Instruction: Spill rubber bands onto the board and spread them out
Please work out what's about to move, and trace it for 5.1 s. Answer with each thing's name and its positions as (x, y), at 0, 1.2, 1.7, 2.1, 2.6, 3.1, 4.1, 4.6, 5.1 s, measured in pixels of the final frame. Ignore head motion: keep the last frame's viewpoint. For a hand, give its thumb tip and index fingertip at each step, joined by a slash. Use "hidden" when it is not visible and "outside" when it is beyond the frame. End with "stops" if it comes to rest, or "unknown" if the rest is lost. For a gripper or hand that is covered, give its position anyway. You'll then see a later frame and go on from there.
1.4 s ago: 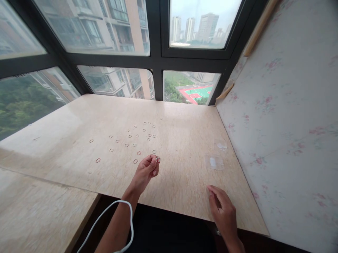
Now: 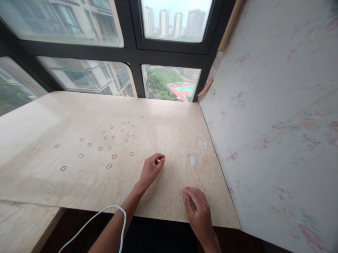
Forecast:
dark green rubber band: (132, 153) (133, 158) (152, 151) (186, 156) hidden hidden hidden hidden hidden
left hand: (164, 158)/(165, 159) (142, 179)/(147, 177) (142, 176)/(146, 175) (143, 175)/(147, 174) (144, 175)/(146, 174) (136, 175)/(141, 172) (108, 139)/(112, 139) (129, 126)/(132, 126) (131, 126)/(132, 129)
right hand: (188, 196)/(183, 191) (135, 159)/(135, 160) (151, 155)/(154, 154) (185, 155)/(188, 157) (192, 155)/(192, 153) (168, 180)/(166, 176) unknown

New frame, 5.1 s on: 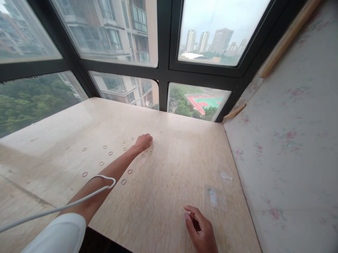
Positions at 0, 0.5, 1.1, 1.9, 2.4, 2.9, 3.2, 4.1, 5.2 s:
green rubber band: hidden hidden (149, 141) (188, 160) (213, 191) hidden hidden hidden hidden
green rubber band: (150, 153) (150, 153) (150, 153) (150, 153) (150, 153) (150, 153) (150, 153) (151, 154) (201, 176)
left hand: (151, 141)/(151, 143) (149, 142)/(149, 142) (148, 142)/(148, 143) (189, 162)/(186, 164) (210, 191)/(211, 193) (198, 182)/(195, 183) (177, 179)/(167, 187) (171, 186)/(165, 193) (171, 186)/(163, 191)
right hand: (187, 216)/(184, 211) (187, 217)/(182, 214) (187, 216)/(182, 214) (187, 215)/(182, 213) (188, 217)/(182, 213) (187, 217)/(182, 214) (187, 212)/(182, 211) (152, 155)/(153, 157) (200, 175)/(202, 177)

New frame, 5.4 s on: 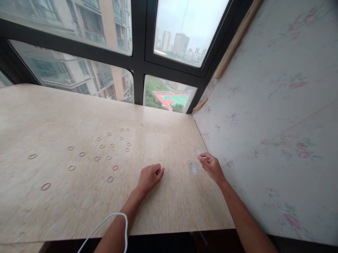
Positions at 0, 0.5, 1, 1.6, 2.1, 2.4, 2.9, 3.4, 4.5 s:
green rubber band: (199, 156) (195, 164) hidden hidden hidden hidden hidden hidden hidden
green rubber band: (127, 150) (127, 150) (127, 150) (127, 150) (127, 151) (128, 152) (157, 147) (195, 163) hidden
left hand: (162, 169)/(156, 175) (162, 169)/(155, 176) (159, 169)/(153, 174) (125, 152)/(126, 152) (126, 150)/(125, 154) (126, 153)/(125, 154) (158, 148)/(155, 150) (193, 161)/(193, 163) (157, 165)/(161, 165)
right hand: (199, 157)/(199, 159) (197, 161)/(196, 163) (177, 184)/(174, 184) (177, 187)/(184, 197) (177, 190)/(186, 200) (176, 191)/(186, 201) (177, 189)/(185, 201) (177, 189)/(184, 200) (162, 180)/(170, 191)

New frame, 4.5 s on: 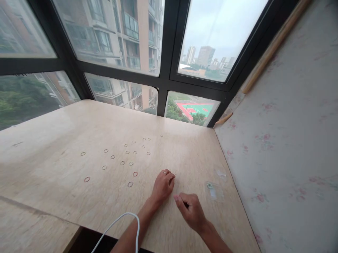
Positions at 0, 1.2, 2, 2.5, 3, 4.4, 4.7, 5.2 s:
green rubber band: (162, 136) (162, 136) (165, 144) (174, 155) (210, 178) hidden hidden hidden
left hand: (172, 179)/(176, 179) (170, 179)/(174, 177) (170, 177)/(174, 176) (170, 176)/(174, 175) (171, 176)/(174, 176) (168, 180)/(171, 179) (145, 175)/(147, 174) (125, 171)/(128, 166)
right hand: (176, 197)/(183, 212) (162, 142)/(163, 138) (163, 144)/(165, 144) (174, 156)/(177, 159) (210, 179)/(210, 179) (189, 214)/(185, 214) stops

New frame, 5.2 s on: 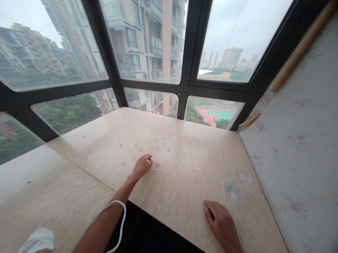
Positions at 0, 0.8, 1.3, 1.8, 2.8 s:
light green rubber band: (154, 156) (154, 156) (172, 157) (222, 176) hidden
left hand: (151, 160)/(153, 157) (153, 156)/(153, 160) (171, 157)/(171, 160) (220, 174)/(220, 176) (194, 173)/(197, 174)

